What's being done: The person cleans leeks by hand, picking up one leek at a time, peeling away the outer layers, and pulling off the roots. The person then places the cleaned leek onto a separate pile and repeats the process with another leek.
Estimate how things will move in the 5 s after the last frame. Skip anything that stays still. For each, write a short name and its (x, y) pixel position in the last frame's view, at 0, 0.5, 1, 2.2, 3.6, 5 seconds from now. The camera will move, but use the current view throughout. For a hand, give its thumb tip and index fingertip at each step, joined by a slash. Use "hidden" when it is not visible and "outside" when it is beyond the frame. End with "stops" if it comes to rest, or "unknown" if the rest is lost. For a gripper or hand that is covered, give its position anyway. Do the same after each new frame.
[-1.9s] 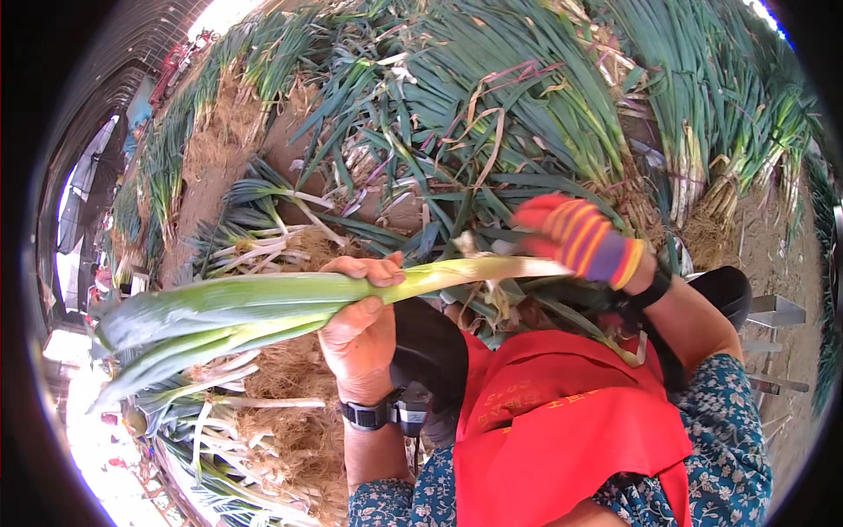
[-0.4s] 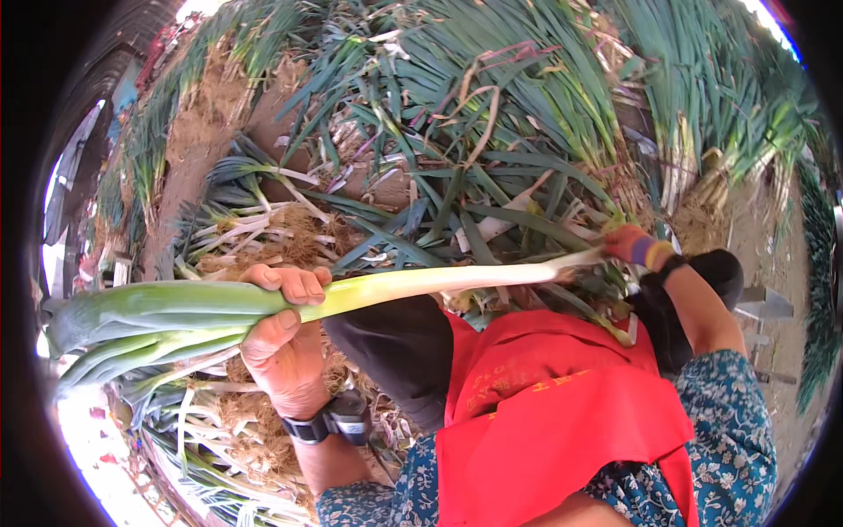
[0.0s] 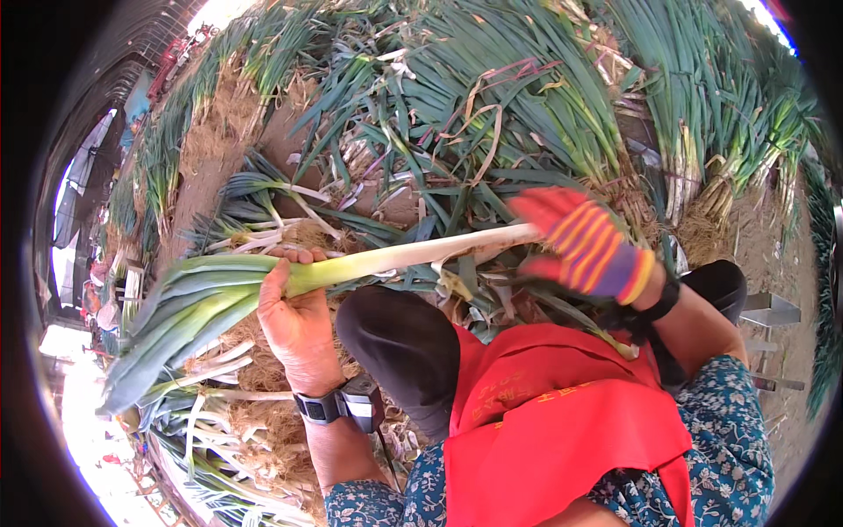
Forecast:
thick leek with fanned leaves: hidden hidden hidden hidden (521, 124) (412, 165)
left hand: (280, 263)/(278, 251) (381, 248)/(379, 247) (326, 257)/(321, 259) (205, 267)/(200, 254) (537, 143)/(530, 136) (415, 168)/(411, 152)
right hand: (531, 265)/(519, 201) (475, 291)/(462, 260) (594, 286)/(590, 280) (517, 272)/(519, 262) (557, 271)/(572, 251) (544, 259)/(540, 224)

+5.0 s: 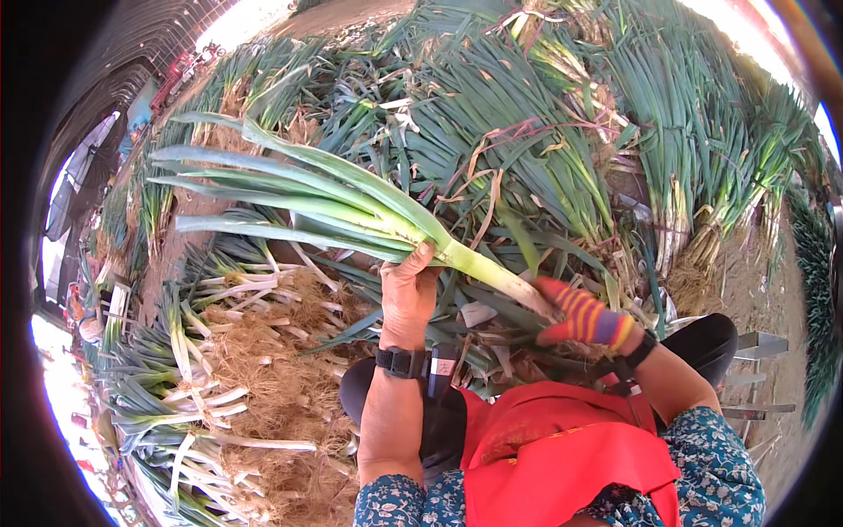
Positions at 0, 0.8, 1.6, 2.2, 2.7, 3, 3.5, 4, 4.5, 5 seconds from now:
thick leek with fanned leaves: (421, 240) (454, 177) (446, 262) (437, 262) (420, 270) (411, 271) (366, 284) (397, 294) (379, 304) (402, 287)
left hand: (425, 245)/(420, 226) (522, 307)/(515, 287) (451, 253)/(462, 248) (464, 260)/(471, 252) (424, 258)/(431, 249) (393, 251)/(399, 248) (333, 251)/(343, 265) (373, 266)/(374, 274) (336, 282)/(343, 287) (367, 271)/(369, 270)
right hand: (543, 327)/(539, 293) (545, 273)/(553, 245) (492, 272)/(503, 263) (482, 286)/(491, 273) (569, 279)/(571, 277) (617, 307)/(622, 290) (511, 358)/(505, 328) (568, 349)/(566, 348) (533, 336)/(533, 287) (496, 320)/(499, 320)

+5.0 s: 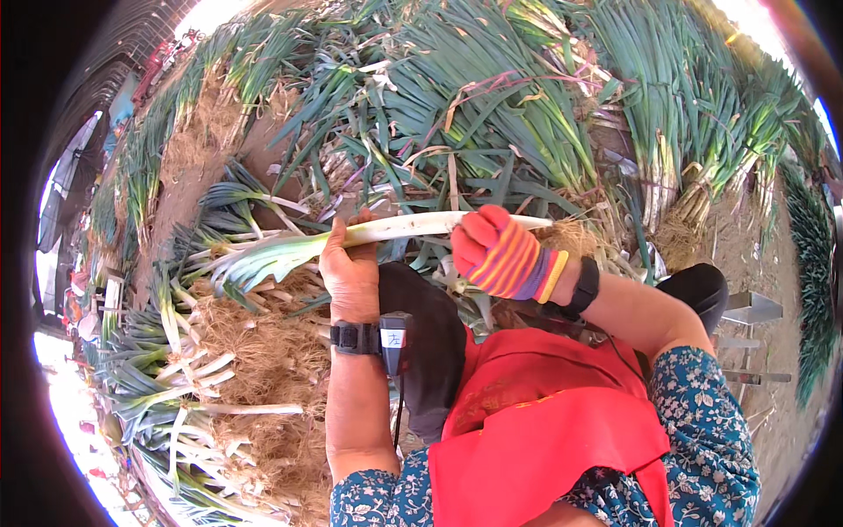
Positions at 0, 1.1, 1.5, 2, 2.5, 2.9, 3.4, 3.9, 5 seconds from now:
thick leek with fanned leaves: (369, 231) (360, 215) (323, 194) (90, 308) hidden hidden hidden hidden hidden
leek bundle tied with pink string: (514, 105) (514, 105) (514, 105) (514, 105) (514, 105) (514, 105) (523, 117) (506, 120) (525, 157)
large bunch of leek peelings: hidden hidden hidden hidden (521, 265) (521, 265) (521, 265) (521, 265) (477, 290)
left hand: (336, 219)/(340, 220) (395, 209)/(383, 207) (435, 229)/(408, 214) (141, 340)/(136, 337) (450, 221)/(447, 208) (494, 234)/(493, 229) (535, 229)/(530, 221) (530, 251)/(521, 245) (495, 318)/(495, 316)
right hand: (464, 259)/(465, 258) (458, 258)/(456, 242) (492, 291)/(490, 263) (479, 309)/(474, 294) (560, 203)/(566, 195) (598, 209)/(613, 208) (585, 219)/(596, 220) (575, 222)/(581, 218) (534, 314)/(517, 311)

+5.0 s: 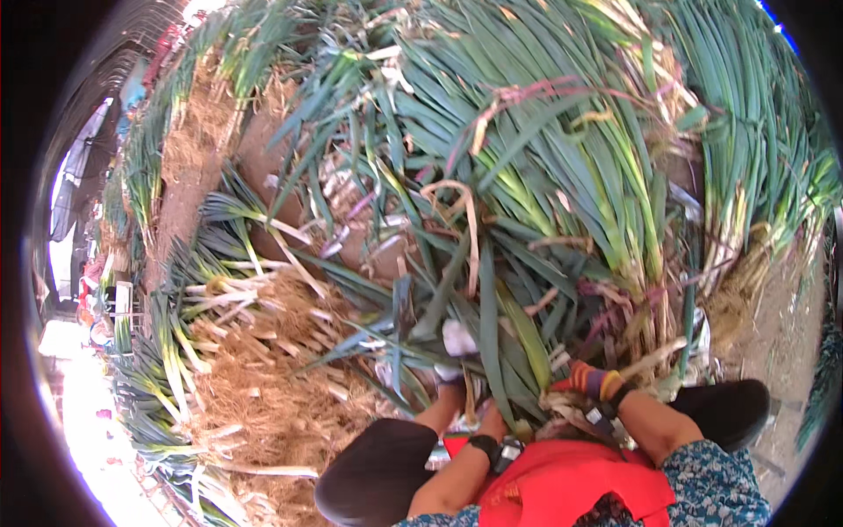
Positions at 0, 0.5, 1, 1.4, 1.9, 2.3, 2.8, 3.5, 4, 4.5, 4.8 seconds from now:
large bunch of leek peelings: (514, 356) (430, 196) (384, 93) (384, 93) (384, 93) (384, 93) (384, 93) (384, 93) (384, 93) hidden hidden
handful of loose leek leaves: hidden hidden (447, 296) (447, 296) (423, 269) (454, 317) (453, 316) (505, 299) (577, 365) (442, 43) hidden
left hand: (529, 402)/(530, 393) (301, 232)/(319, 207) (409, 323)/(404, 320) (407, 303)/(377, 295) (414, 288)/(388, 286) (516, 308)/(493, 305) (385, 355)/(386, 370) (531, 318)/(520, 299) (510, 367)/(495, 348) (234, 26)/outside (518, 374)/(501, 357)
right hand: (571, 386)/(554, 383) (503, 155)/(484, 105) (549, 317)/(558, 287) (560, 369)/(580, 327) (567, 349)/(577, 320) (549, 352)/(556, 317) (539, 344)/(555, 322) (521, 337)/(515, 336) (569, 340)/(561, 337) (590, 334)/(604, 316) (559, 370)/(560, 351)

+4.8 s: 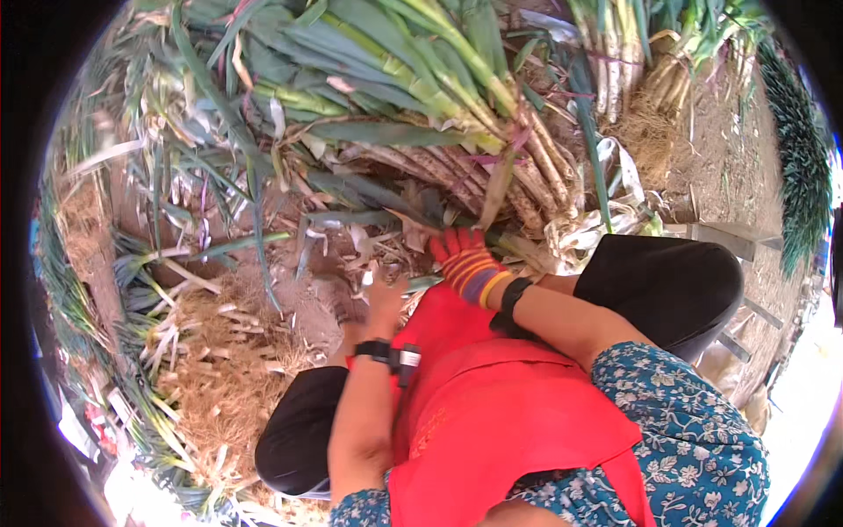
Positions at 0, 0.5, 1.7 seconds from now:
small bunch of leaf scraps: (395, 217) (355, 237) (266, 172)
left hand: (407, 278)/(386, 267) (432, 290)/(443, 297) (373, 214)/(360, 208)
right hand: (454, 256)/(447, 234) (459, 287)/(443, 246) (380, 263)/(379, 227)

